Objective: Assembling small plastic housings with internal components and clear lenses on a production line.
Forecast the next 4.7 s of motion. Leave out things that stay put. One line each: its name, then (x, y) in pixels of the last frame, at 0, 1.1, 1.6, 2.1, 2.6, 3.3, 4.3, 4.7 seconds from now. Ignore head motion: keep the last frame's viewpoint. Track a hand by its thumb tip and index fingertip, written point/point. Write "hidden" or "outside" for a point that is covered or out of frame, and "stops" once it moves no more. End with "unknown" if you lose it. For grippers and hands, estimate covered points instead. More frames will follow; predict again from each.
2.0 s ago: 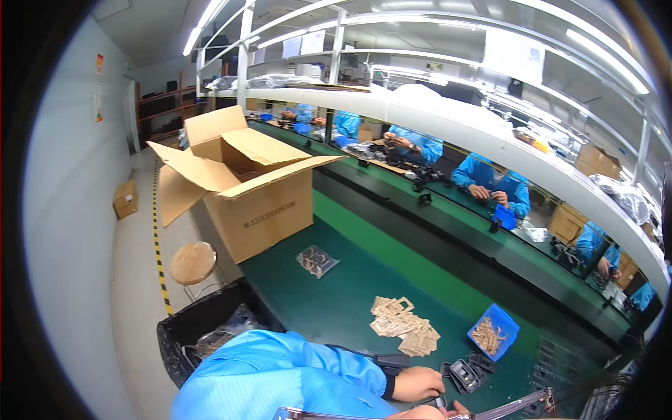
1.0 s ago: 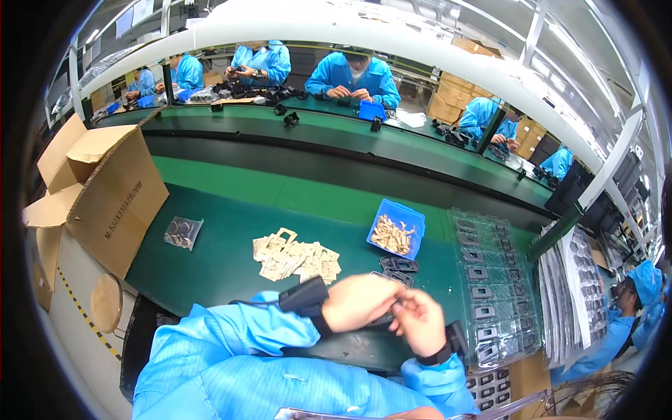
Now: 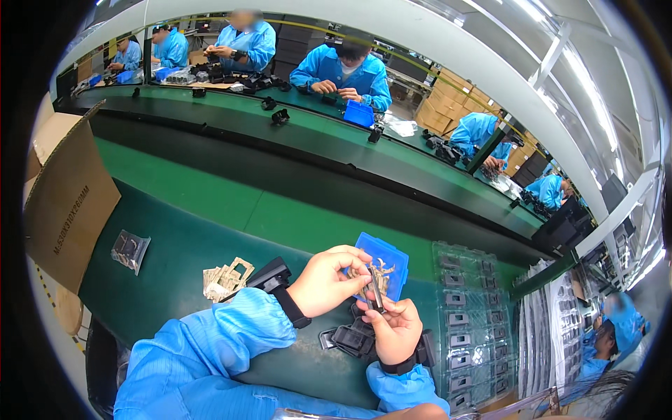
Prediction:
black plastic housing: (376, 289) (385, 303) (378, 307) hidden hidden (380, 284) (379, 279) (386, 290)
left hand: (366, 280)/(367, 279) (373, 304)/(382, 294) (372, 301)/(376, 296) (376, 314)/(363, 306) (373, 292)/(375, 286) (375, 296)/(371, 285) (374, 307)/(372, 302) (351, 269)/(355, 261)
right hand: (369, 312)/(384, 307) (383, 305)/(385, 299) (386, 305)/(384, 300) (384, 305)/(370, 307) (377, 302)/(375, 294) (375, 311)/(383, 293) (372, 312)/(381, 295) (395, 295)/(399, 289)

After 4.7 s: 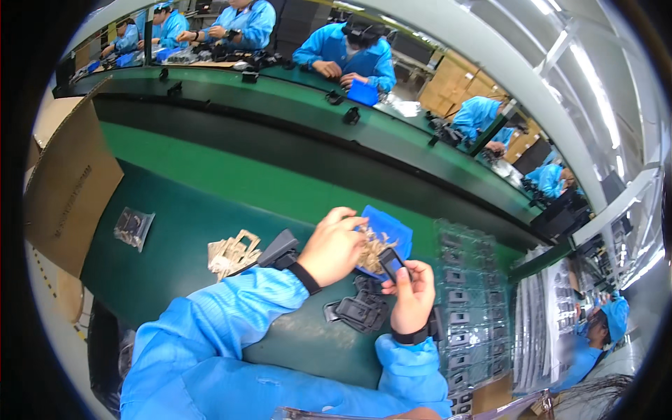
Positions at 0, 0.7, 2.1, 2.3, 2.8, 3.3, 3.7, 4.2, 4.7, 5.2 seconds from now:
black plastic housing: (392, 264) (391, 274) (381, 280) (373, 285) (385, 336) (411, 321) (397, 303) (406, 324) (409, 326) (381, 327)
bunch of black plastic housings: (358, 307) (358, 307) (358, 307) (358, 307) (358, 307) (358, 307) (374, 311) (373, 337) (359, 326) (349, 319)
left hand: (358, 243)/(362, 235) (385, 273)/(392, 261) (374, 272)/(370, 270) (375, 275)/(356, 273) (351, 345)/(365, 328) outside/(413, 416) (371, 330)/(373, 299) (359, 349)/(372, 329) (343, 336)/(342, 309) (345, 326)/(346, 298)
right hand: (400, 269)/(404, 263) (403, 267)/(395, 263) (409, 271)/(388, 267) (394, 276)/(375, 270) (374, 347)/(391, 322) (407, 333)/(410, 311) (391, 313)/(396, 292) (400, 334)/(406, 314) (409, 334)/(413, 315) (375, 335)/(391, 316)

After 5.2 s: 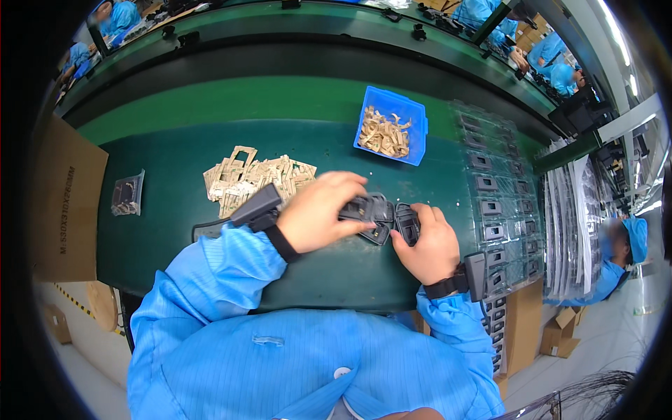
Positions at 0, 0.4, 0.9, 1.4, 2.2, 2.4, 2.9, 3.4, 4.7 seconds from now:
black plastic housing: (406, 223) (426, 221) (401, 213) hidden hidden hidden hidden hidden hidden
bunch of black plastic housings: (369, 215) (381, 220) (373, 213) (358, 214) (374, 219) (382, 235) (508, 161) (497, 125) (512, 162)
left hand: (366, 226)/(362, 192) (380, 237)/(381, 201) (375, 235)/(382, 184) (363, 228)/(365, 173) (371, 241)/(371, 187) (366, 254)/(368, 197) (372, 271)/(381, 221) (373, 272)/(376, 249) (373, 272)/(373, 255)
right hand: (401, 233)/(416, 208) (430, 235)/(432, 206) (403, 226)/(387, 192) (369, 223)/(358, 195) (387, 234)/(382, 204) (400, 242)/(386, 221) (505, 176)/(503, 153) (495, 137)/(497, 120) (511, 178)/(513, 157)

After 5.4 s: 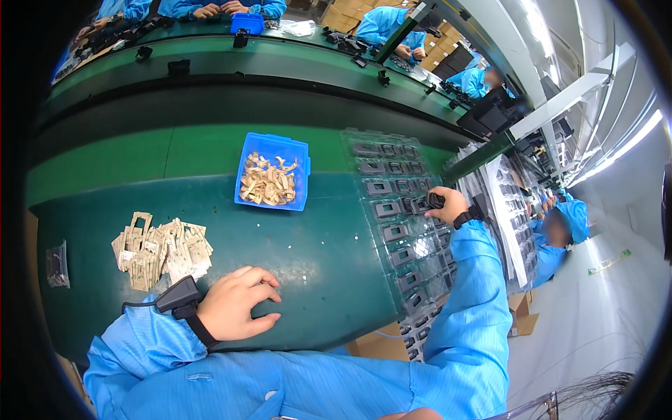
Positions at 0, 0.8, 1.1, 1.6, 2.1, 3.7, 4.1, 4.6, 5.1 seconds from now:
bunch of black plastic housings: (434, 202) (439, 240) (448, 242) (446, 261) (451, 265) hidden hidden hidden hidden
stack of black plastic housings: hidden hidden hidden hidden hidden (377, 164) (388, 182) (396, 201) (396, 205)
left hand: (275, 319)/(275, 303) (271, 315)/(272, 301) (270, 314)/(272, 301) (270, 314)/(272, 302) (269, 312)/(271, 301) (277, 318)/(277, 308) (277, 318)/(277, 309) (275, 317)/(276, 306) (282, 307)/(289, 284)
right hand: (428, 216)/(430, 192) (439, 251)/(433, 234) (441, 254)/(441, 238) (442, 276)/(442, 254) (442, 275)/(443, 260) (383, 175)/(382, 164) (392, 193)/(389, 180) (402, 213)/(398, 200) (388, 223)/(390, 210)

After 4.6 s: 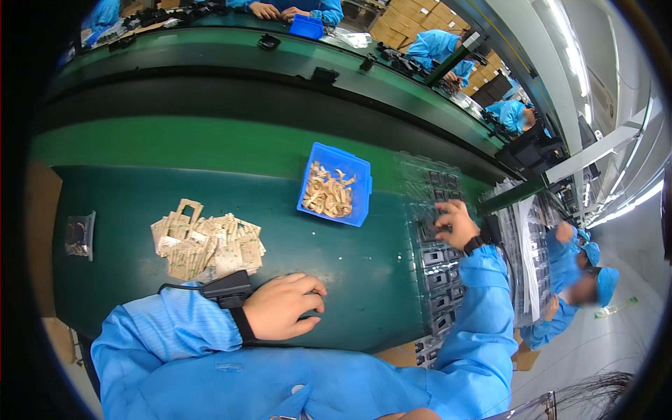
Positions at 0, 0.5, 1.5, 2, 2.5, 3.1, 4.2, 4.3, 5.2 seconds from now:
stack of black plastic housings: (437, 228) (443, 233) (330, 297) (378, 240) (392, 238) stops
stack of black plastic housings: hidden hidden hidden hidden hidden (447, 321) (439, 263) (438, 262) (366, 323)
left hand: (316, 322)/(319, 312) (327, 315)/(337, 294) (327, 304)/(321, 274) (321, 308)/(325, 291) (318, 312)/(323, 299) (315, 312)/(320, 301) (316, 310)/(321, 299) (315, 310)/(320, 299) (359, 332)/(381, 308)
right hand: (439, 239)/(437, 227) (430, 249)/(434, 237) (332, 306)/(338, 281) (372, 258)/(377, 231) (448, 276)/(448, 260) (454, 324)/(452, 321) (445, 276)/(444, 264) (442, 275)/(441, 263) (365, 331)/(360, 319)

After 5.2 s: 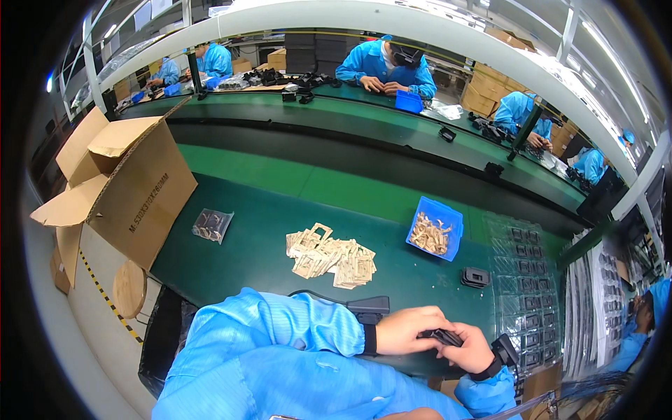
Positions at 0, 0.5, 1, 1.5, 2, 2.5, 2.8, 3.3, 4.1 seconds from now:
stack of black plastic housings: (442, 337) (459, 309) (470, 288) (472, 290) (472, 290) (472, 290) (472, 290) hidden hidden
tan adhesive gasket frame: hidden hidden hidden hidden hidden (381, 272) (401, 266) (437, 260) (435, 264)
left hand: (434, 346)/(457, 327) (449, 318)/(448, 294) (450, 325)/(448, 286) (350, 285)/(353, 266) (353, 281)/(360, 272) (372, 288)/(381, 280) (404, 249)/(403, 241) (435, 247)/(436, 242) (434, 250)/(436, 244)
right hand: (439, 350)/(438, 340) (463, 312)/(473, 305) (478, 292)/(489, 287) (495, 274)/(489, 271) (389, 270)/(386, 272) (391, 268)/(386, 269) (405, 263)/(405, 261) (441, 247)/(437, 246) (443, 252)/(438, 253)

